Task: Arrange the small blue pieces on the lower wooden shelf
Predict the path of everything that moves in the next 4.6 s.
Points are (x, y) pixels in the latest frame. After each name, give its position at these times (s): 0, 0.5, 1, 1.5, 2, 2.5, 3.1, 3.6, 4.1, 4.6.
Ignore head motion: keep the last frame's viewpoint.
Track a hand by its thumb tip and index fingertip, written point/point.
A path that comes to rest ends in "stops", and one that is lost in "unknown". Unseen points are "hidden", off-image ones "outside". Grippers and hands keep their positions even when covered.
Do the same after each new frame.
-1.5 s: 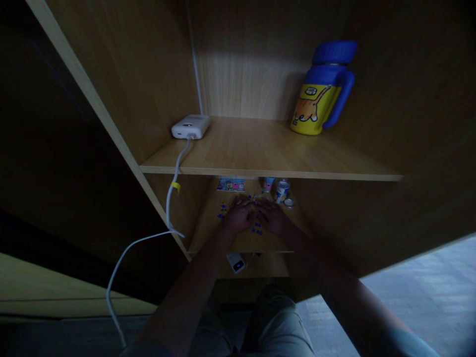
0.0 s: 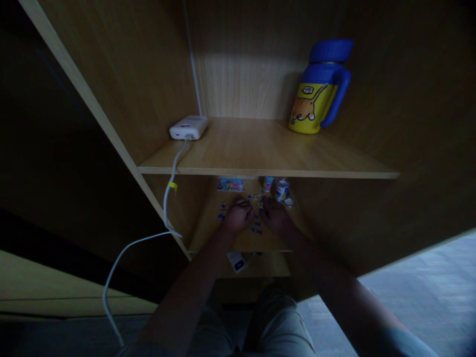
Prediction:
left hand: (254, 211)/(254, 213) (255, 212)/(258, 207) (256, 216)/(259, 215) (258, 215)/(258, 213) (264, 225)/(267, 215) (261, 222)/(262, 218) (259, 210)/(256, 210) (259, 216)/(258, 214) (260, 215)/(259, 216) (258, 210)/(258, 212)
right hand: (262, 211)/(262, 198) (269, 210)/(265, 208) (268, 216)/(266, 212) (269, 214)/(268, 209) (268, 214)/(266, 212) (270, 211)/(269, 210) (275, 210)/(273, 210) (274, 209)/(274, 204) (268, 211)/(269, 202) (270, 211)/(269, 203)

